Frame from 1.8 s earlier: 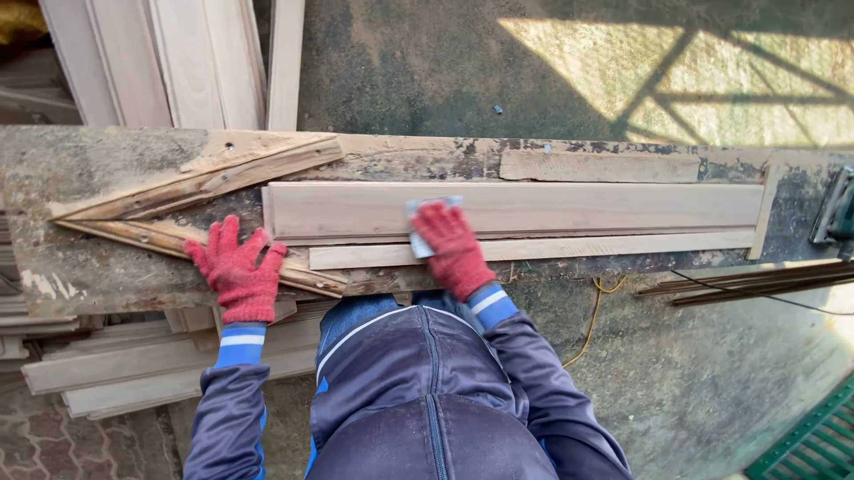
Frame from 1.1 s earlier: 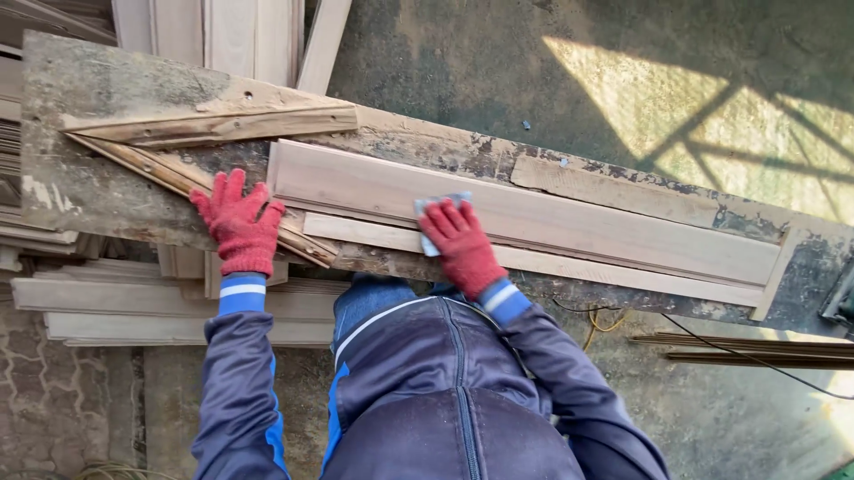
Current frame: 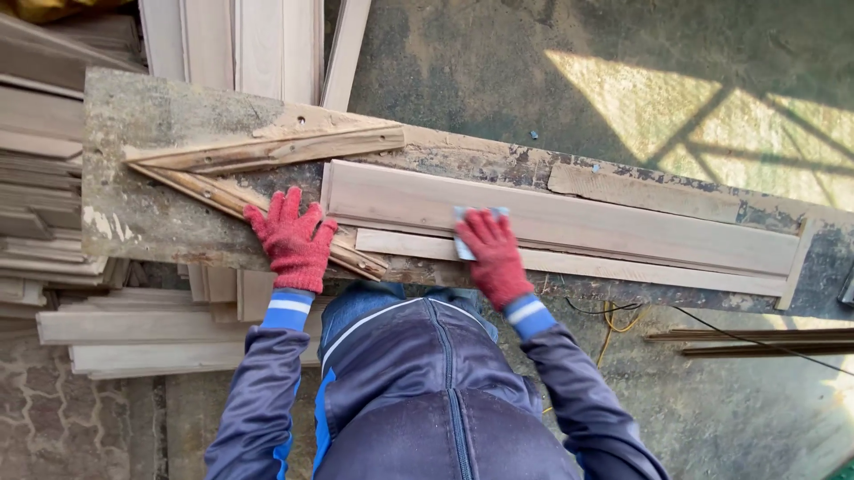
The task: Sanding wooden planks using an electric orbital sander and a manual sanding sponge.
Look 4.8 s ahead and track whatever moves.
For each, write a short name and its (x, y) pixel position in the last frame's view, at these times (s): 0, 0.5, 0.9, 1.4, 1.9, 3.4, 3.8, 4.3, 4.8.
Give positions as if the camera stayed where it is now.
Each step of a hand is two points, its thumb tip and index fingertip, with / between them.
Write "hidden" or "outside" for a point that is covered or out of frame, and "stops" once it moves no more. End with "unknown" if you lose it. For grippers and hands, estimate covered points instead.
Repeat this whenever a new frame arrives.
light blue sanding sponge: (478, 229) (444, 218) (481, 232) (502, 239) (510, 233) (506, 231) (702, 259) (729, 257) (690, 240)
left hand: (335, 221)/(318, 206) (333, 220)/(317, 205) (334, 219)/(319, 205) (333, 220)/(317, 206) (337, 221)/(319, 206) (414, 189)/(384, 160) (616, 224)/(616, 194) (622, 223)/(612, 191) (610, 216)/(610, 184)
right hand: (472, 255)/(453, 226) (439, 244)/(422, 215) (472, 251)/(463, 222) (491, 254)/(481, 224) (502, 254)/(486, 223) (501, 252)/(498, 215) (677, 252)/(697, 244) (697, 251)/(722, 239) (672, 250)/(680, 221)

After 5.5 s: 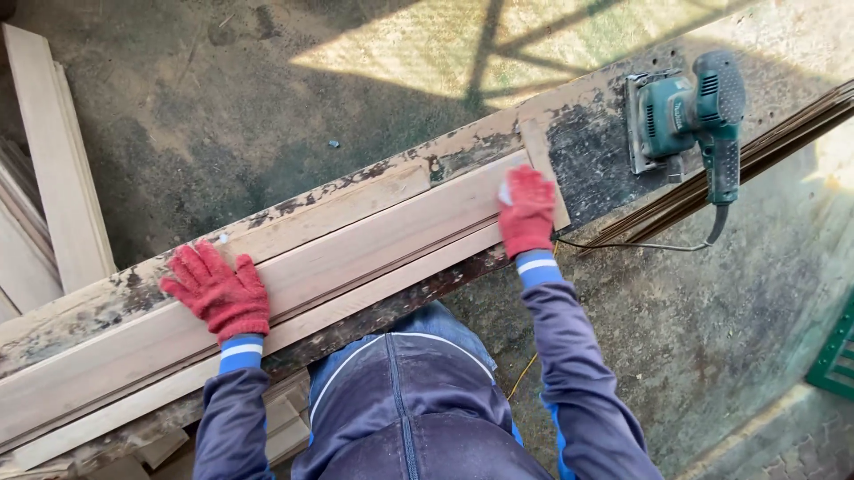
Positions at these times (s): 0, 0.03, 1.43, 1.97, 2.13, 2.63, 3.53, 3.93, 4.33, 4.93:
light blue sanding sponge: (518, 189) (525, 187) (447, 241) (510, 205) (496, 221) (388, 264) (453, 238) (499, 215) (491, 225) (512, 211)
left hand: (249, 256)/(202, 242) (250, 255)/(203, 244) (256, 254)/(211, 239) (272, 250)/(222, 241) (271, 249)/(225, 240) (274, 249)/(231, 242) (276, 251)/(234, 243) (275, 248)/(231, 236) (277, 247)/(231, 237) (271, 254)/(229, 242)
right hand: (483, 201)/(491, 174) (496, 197)/(510, 168) (441, 256)/(429, 226) (510, 220)/(511, 211) (497, 226)/(494, 224) (387, 267)/(387, 265) (446, 242)/(446, 238) (492, 217)/(490, 213) (493, 220)/(487, 218) (508, 211)/(507, 209)

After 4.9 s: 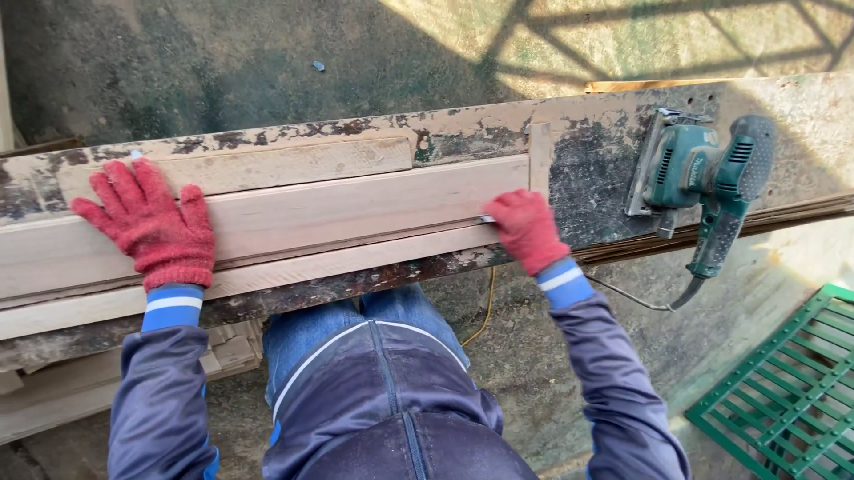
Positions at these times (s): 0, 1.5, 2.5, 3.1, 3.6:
wide pale wooden plank: (200, 237) (149, 235) (173, 235) (119, 240) (158, 239)
light blue sanding sponge: (491, 217) (48, 283) (421, 233) outside (252, 280)
left hand: (190, 184)/(134, 154) outside outside outside outside
right hand: (487, 215)/(486, 213) (53, 288)/(37, 283) (410, 231)/(423, 244) outside (243, 280)/(249, 263)

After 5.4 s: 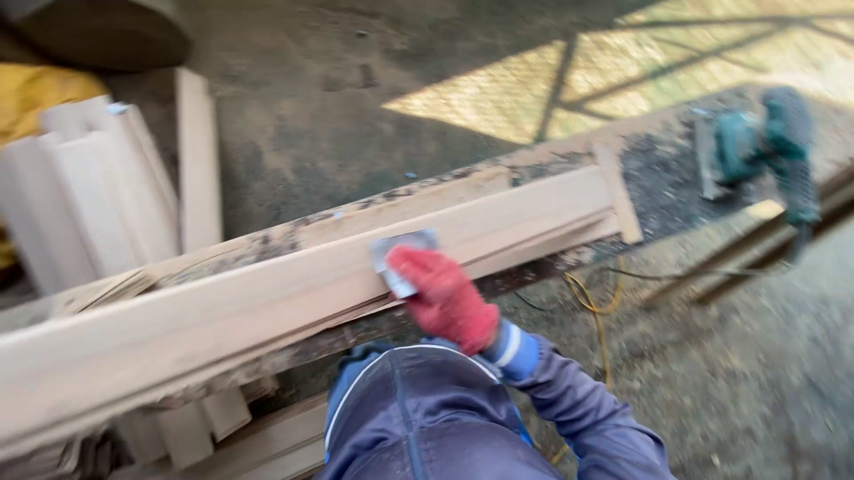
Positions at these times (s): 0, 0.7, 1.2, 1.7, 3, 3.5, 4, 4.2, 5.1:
wide pale wooden plank: hidden (220, 349) (201, 360) (189, 372) (242, 336) (301, 287) (367, 234) (364, 242) (426, 264)
light blue sanding sponge: (403, 260) outside outside (122, 372) (363, 261) (512, 206) (519, 204) (522, 203) (583, 179)
right hand: (402, 297)/(386, 271) outside (21, 439)/outside (116, 422)/(89, 375) (356, 297)/(351, 259) (481, 234)/(497, 200) (503, 237)/(501, 191) (508, 231)/(509, 190) (572, 220)/(572, 181)

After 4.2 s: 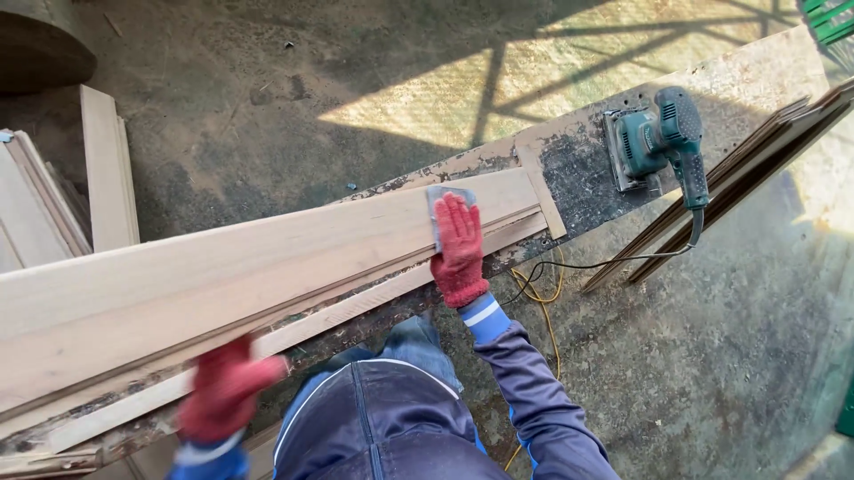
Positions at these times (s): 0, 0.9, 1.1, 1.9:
wide pale wooden plank: (294, 267) (363, 282) (358, 282) (302, 391)
light blue sanding sponge: (451, 215) (507, 187) (506, 185) (598, 180)
left hand: (278, 375)/(226, 315) (292, 369)/(277, 348) (296, 371)/(275, 344) (282, 435)/(270, 432)
right hand: (441, 242)/(437, 203) (501, 227)/(498, 189) (523, 195)/(526, 171) (564, 193)/(586, 163)

